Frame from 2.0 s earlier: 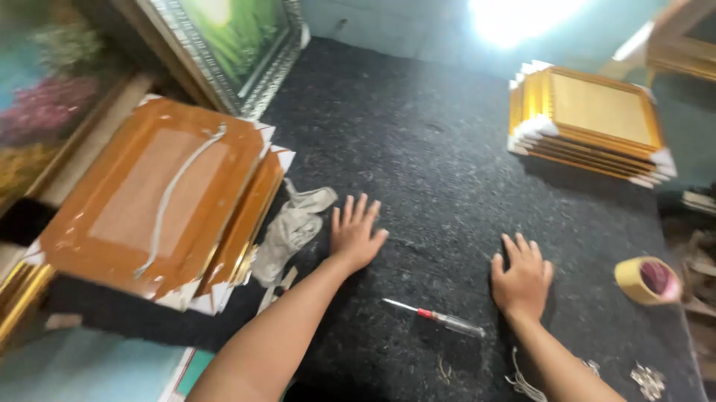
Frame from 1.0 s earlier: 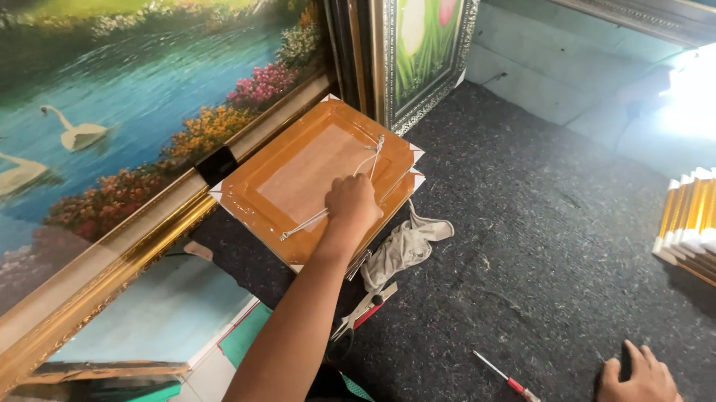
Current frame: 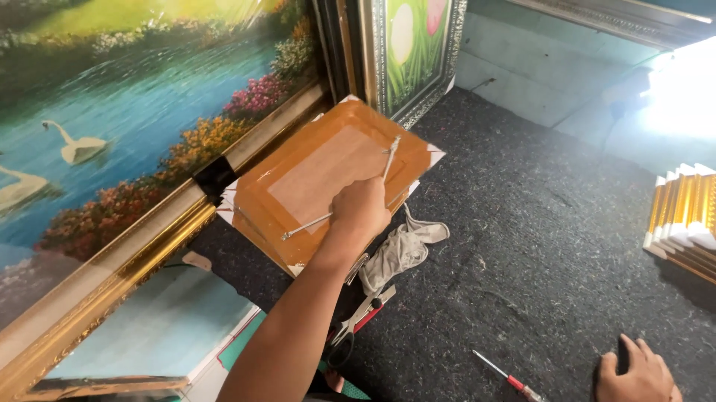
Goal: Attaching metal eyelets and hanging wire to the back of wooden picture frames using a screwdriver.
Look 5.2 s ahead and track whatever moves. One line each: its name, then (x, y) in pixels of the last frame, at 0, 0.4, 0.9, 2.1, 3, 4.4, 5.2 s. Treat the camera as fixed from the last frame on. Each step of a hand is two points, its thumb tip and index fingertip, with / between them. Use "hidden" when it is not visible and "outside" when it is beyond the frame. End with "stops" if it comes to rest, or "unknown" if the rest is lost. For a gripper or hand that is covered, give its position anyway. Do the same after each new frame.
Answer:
wooden picture frame with cord: (332, 179) (435, 206) (536, 277) (525, 283) stops
red and clear screwdriver: (516, 383) (516, 383) (516, 383) (555, 390) outside outside (631, 386)
left hand: (373, 211)/(376, 206) (490, 264)/(472, 247) (531, 335)/(544, 326) (524, 350)/(530, 332) (520, 351)/(529, 332) (519, 352)/(528, 331) (567, 356)/(584, 324)
right hand: (612, 354)/(625, 335) (612, 354)/(624, 336) (615, 373)/(614, 356) outside/(595, 398) (614, 381)/(629, 376) (615, 382)/(627, 377) outside

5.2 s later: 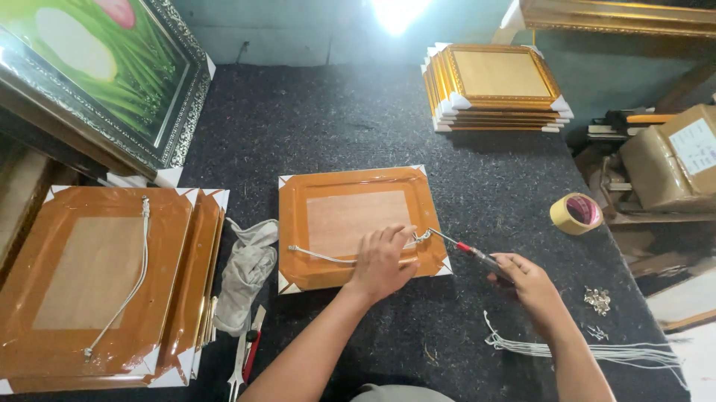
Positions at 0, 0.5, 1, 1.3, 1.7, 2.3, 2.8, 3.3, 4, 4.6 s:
red and clear screwdriver: (468, 249) (469, 250) (471, 247) (467, 246) (449, 238) (440, 239) (491, 240) (498, 249) (484, 236) (438, 249)
left hand: (416, 263)/(414, 230) (431, 264)/(429, 235) (427, 266)/(429, 234) (426, 266)/(429, 234) (430, 267)/(432, 233) (429, 268)/(432, 234) (430, 269)/(431, 235) (431, 265)/(430, 236) (429, 266)/(425, 229) (427, 258)/(411, 216)
right hand: (501, 257)/(487, 260) (500, 256)/(488, 261) (500, 250)/(492, 254) (498, 249)/(493, 251) (486, 255)/(486, 250) (442, 252)/(443, 235) (474, 246)/(483, 234) (467, 257)/(478, 240) (461, 258)/(469, 231) (455, 272)/(451, 256)

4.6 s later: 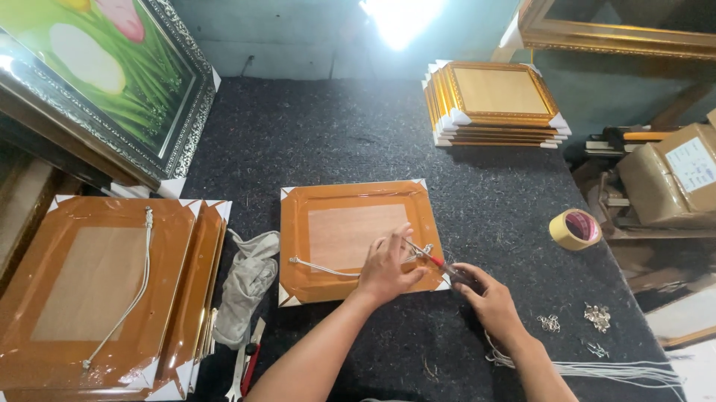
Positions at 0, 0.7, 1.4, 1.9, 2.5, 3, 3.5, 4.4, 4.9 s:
red and clear screwdriver: (437, 262) (443, 266) (491, 245) (476, 244) (470, 240) (455, 226) stops
left hand: (427, 271)/(411, 229) (420, 266)/(417, 266) (419, 273)/(427, 250) (420, 274)/(428, 249) (420, 274)/(428, 249) (421, 273)/(429, 248) (422, 272)/(431, 250) (419, 267)/(421, 252) (419, 267)/(421, 254)
right hand: (455, 285)/(451, 269) (477, 262)/(463, 260) (511, 241)/(501, 242) (493, 236)/(486, 238) (484, 233)/(479, 233) (451, 220)/(464, 215) (472, 198)/(485, 209) (463, 192)/(469, 187) (472, 205)/(467, 196)

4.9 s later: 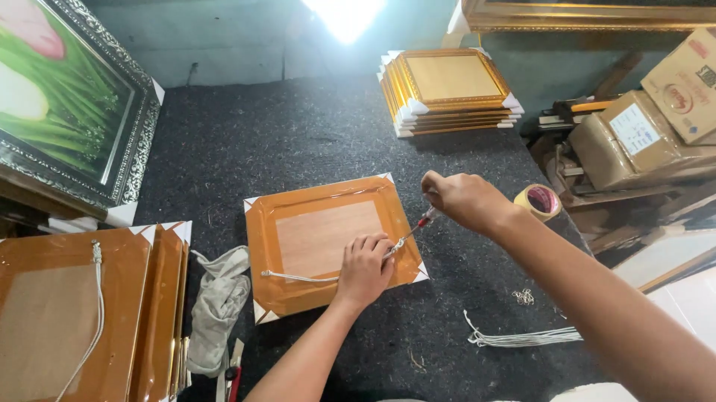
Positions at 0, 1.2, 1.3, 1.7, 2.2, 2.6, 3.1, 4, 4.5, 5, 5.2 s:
red and clear screwdriver: (424, 221) (423, 219) (421, 220) (422, 221) (424, 220) (425, 224) (422, 221) (426, 221) (431, 221) (438, 222) (441, 222)
wooden picture frame with cord: (50, 327) (50, 327) (50, 327) (50, 327) (50, 327) (50, 327) (50, 327) (51, 338) (26, 335) (15, 337) (18, 338)
left hand: (391, 262)/(391, 249) (391, 263)/(392, 249) (391, 263)/(391, 249) (390, 262)/(391, 248) (391, 263)/(392, 248) (391, 261)/(393, 249) (392, 263)/(392, 249) (163, 341)/(129, 315) (99, 352)/(104, 315) (147, 351)/(100, 301) (144, 356)/(109, 302)
right hand: (433, 196)/(427, 186) (432, 184)/(438, 194) (429, 189)/(428, 186) (441, 212)/(439, 204) (422, 191)/(441, 200) (437, 213)/(431, 203) (420, 218)/(421, 203) (415, 203)/(419, 197) (413, 200)/(417, 189) (434, 203)/(435, 196) (437, 204)/(440, 196)

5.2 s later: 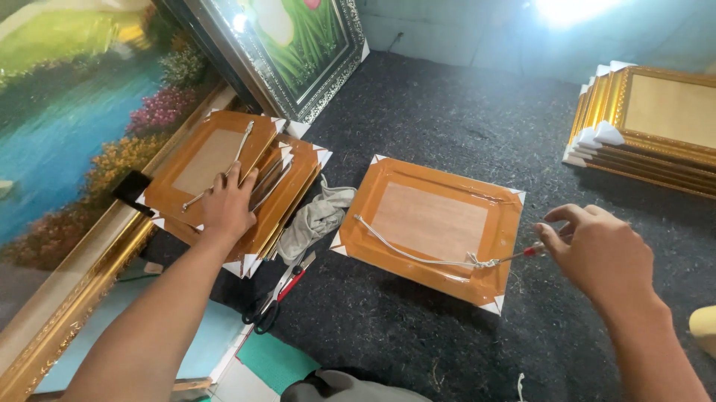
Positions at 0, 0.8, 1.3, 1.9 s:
left hand: (254, 218)/(254, 172) (283, 204)/(259, 189) (276, 219)/(282, 181) (285, 222)/(290, 191)

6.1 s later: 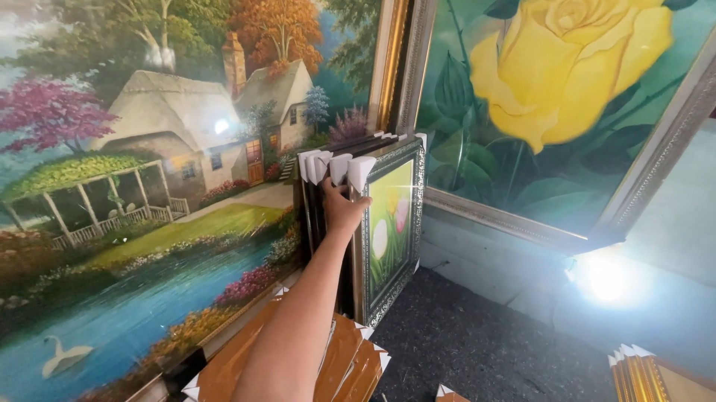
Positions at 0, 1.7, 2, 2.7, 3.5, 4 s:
wooden picture frame with cord: (453, 396) (453, 396) (453, 396) (453, 396) outside outside
silver-framed tulip painting: (392, 229) (385, 233) (383, 235) (369, 235) stops
left hand: (369, 202)/(330, 181) (355, 208)/(308, 188) (346, 207)/(301, 188) outside outside outside

